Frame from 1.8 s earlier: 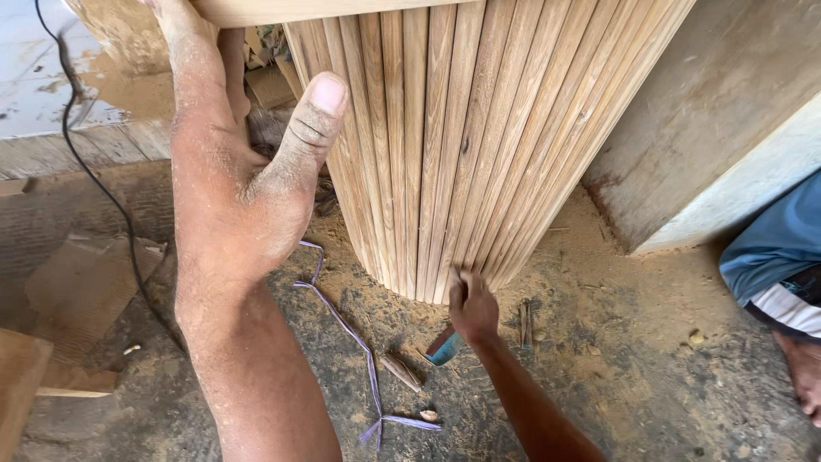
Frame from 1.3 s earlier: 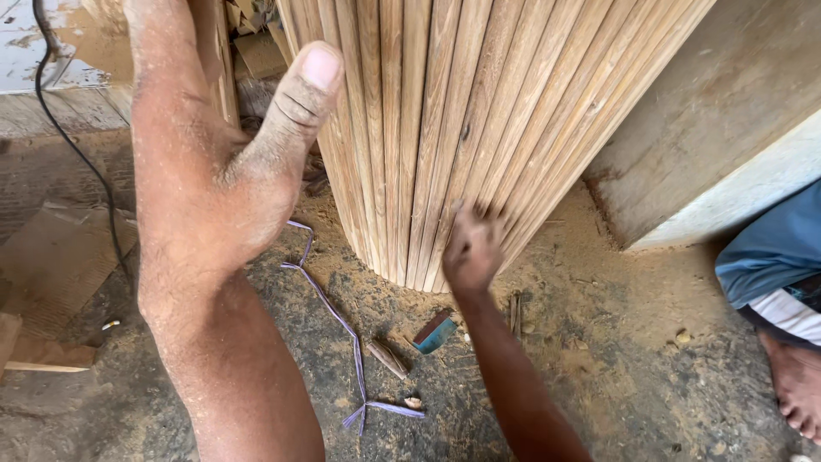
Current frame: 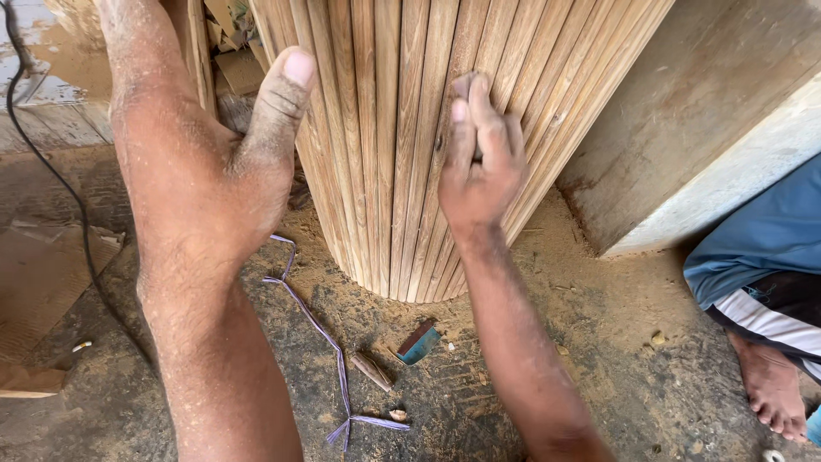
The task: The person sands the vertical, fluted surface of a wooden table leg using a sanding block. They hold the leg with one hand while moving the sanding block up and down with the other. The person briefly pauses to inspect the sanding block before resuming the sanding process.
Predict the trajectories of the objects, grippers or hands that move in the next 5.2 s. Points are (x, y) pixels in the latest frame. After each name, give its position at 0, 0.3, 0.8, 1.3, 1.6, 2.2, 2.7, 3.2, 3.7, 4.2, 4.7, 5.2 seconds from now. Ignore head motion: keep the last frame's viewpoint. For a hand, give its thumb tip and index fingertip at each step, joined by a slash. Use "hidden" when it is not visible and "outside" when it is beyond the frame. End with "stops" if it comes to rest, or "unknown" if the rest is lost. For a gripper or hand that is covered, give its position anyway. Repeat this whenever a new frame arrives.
small rolled piece of sandpaper: (462, 90) (428, 257) (468, 178) (465, 190) (447, 243) (474, 183) (490, 174) (456, 263) (509, 97) (477, 222) (455, 282) (505, 188)
left hand: (301, 54)/outside (297, 59)/outside (302, 71)/outside (303, 70)/outside (312, 74)/outside (310, 73)/outside (298, 68)/outside (302, 72)/outside (289, 69)/outside (286, 71)/outside (297, 61)/outside (254, 48)/outside
right hand: (457, 142)/(466, 123) (435, 273)/(436, 260) (463, 205)/(468, 195) (461, 224)/(458, 211) (450, 260)/(445, 258) (471, 217)/(468, 209) (487, 203)/(482, 200) (461, 275)/(459, 270) (504, 139)/(513, 114) (479, 244)/(478, 229) (464, 282)/(458, 278) (499, 212)/(499, 204)

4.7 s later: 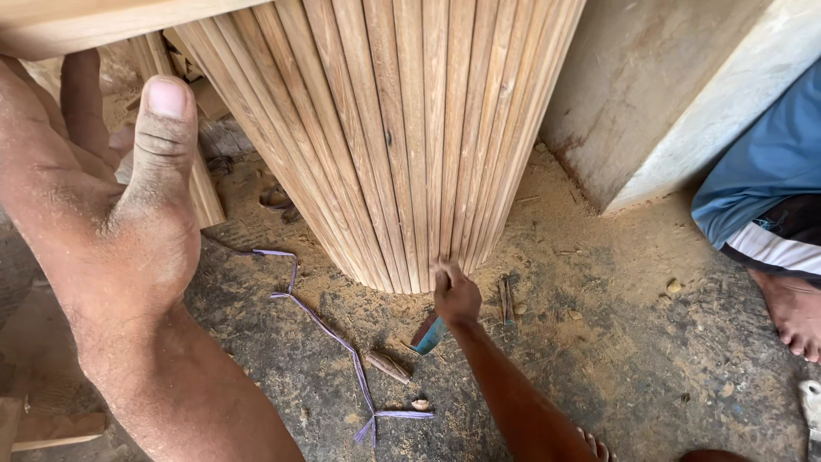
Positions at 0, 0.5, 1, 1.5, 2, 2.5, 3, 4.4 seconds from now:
small rolled piece of sandpaper: (439, 269) (458, 171) (454, 180) (441, 265) (399, 204) (381, 80) (418, 224) (424, 233)
left hand: (174, 101)/outside (120, 100)/outside (44, 123)/outside (85, 114)/(31, 49) (83, 114)/outside (98, 112)/outside (89, 96)/outside (135, 93)/outside
right hand: (446, 269)/(442, 265) (456, 196)/(456, 187) (449, 207)/(453, 197) (441, 272)/(442, 266) (406, 225)/(402, 218) (396, 135)/(391, 117) (418, 237)/(415, 233) (423, 241)/(423, 242)

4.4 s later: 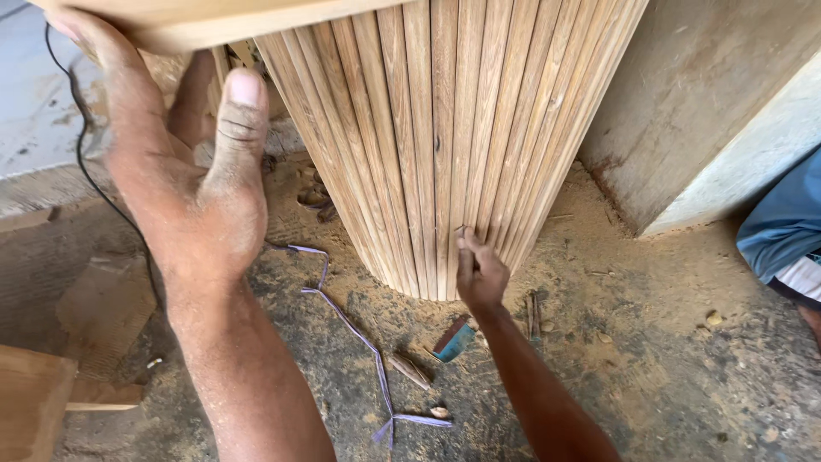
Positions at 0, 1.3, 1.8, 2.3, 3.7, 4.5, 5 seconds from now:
small rolled piece of sandpaper: (462, 235) (459, 203) (446, 103) (450, 229) (466, 208) (467, 282) (352, 112)
left hand: (246, 79)/(65, 17) (251, 83)/(91, 22) (257, 91)/(100, 34) (247, 80)/(42, 13) (271, 84)/(87, 32) (234, 84)/(169, 69) (365, 121)/(381, 121)
right hand: (460, 243)/(459, 243) (462, 220)/(461, 214) (446, 144)/(444, 142) (447, 243)/(449, 238) (467, 220)/(466, 229) (467, 279)/(466, 278) (361, 187)/(369, 124)

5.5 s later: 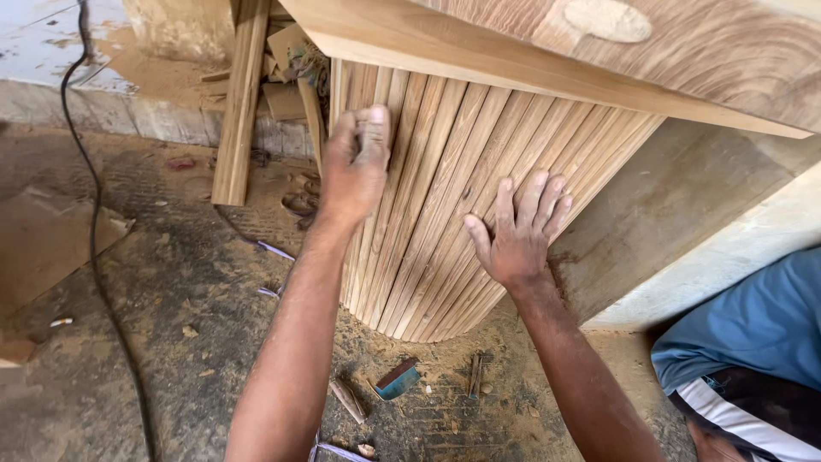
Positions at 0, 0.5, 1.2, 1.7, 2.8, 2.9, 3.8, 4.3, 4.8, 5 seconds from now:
small rolled piece of sandpaper: (381, 128) (413, 170) (424, 143) (431, 139) (412, 187) (411, 196) (385, 283) (418, 172) (414, 197) (412, 206)
left hand: (369, 127)/(377, 133) (415, 142)/(438, 127) (409, 135)/(441, 139) (436, 157)/(432, 145) (410, 202)/(410, 201) (411, 215)/(410, 212) (390, 271)/(390, 269) (425, 182)/(426, 177) (445, 112)/(441, 102) (420, 214)/(418, 207)
right hand: (472, 222)/(509, 181) (467, 248)/(496, 212) (467, 246)/(493, 213) (468, 246)/(496, 213) (462, 244)/(495, 211) (462, 245)/(494, 212) (460, 251)/(496, 216) stops

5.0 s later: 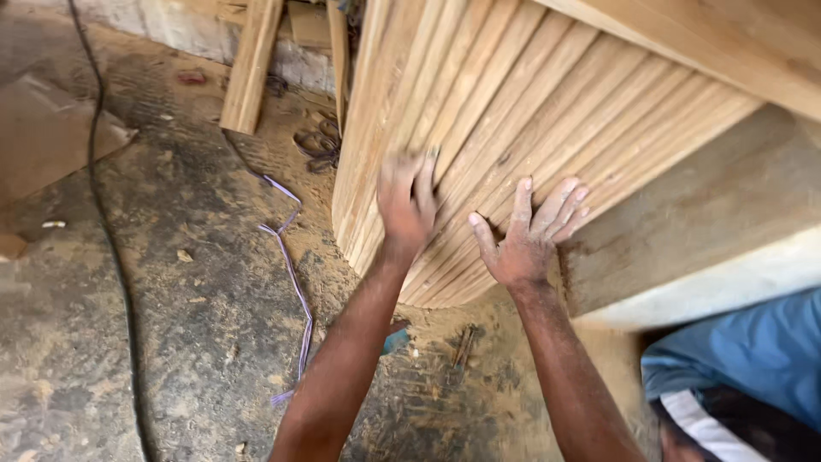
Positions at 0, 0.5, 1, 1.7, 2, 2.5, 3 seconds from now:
small rolled piece of sandpaper: (430, 160) (464, 103) (437, 147) (450, 120) (394, 246) (444, 140) (435, 164)
left hand: (437, 171)/(436, 162) (457, 124)/(457, 114) (432, 166)/(431, 164) (442, 153)/(442, 149) (401, 234)/(399, 235) (441, 165)/(441, 160) (435, 179)/(434, 181)

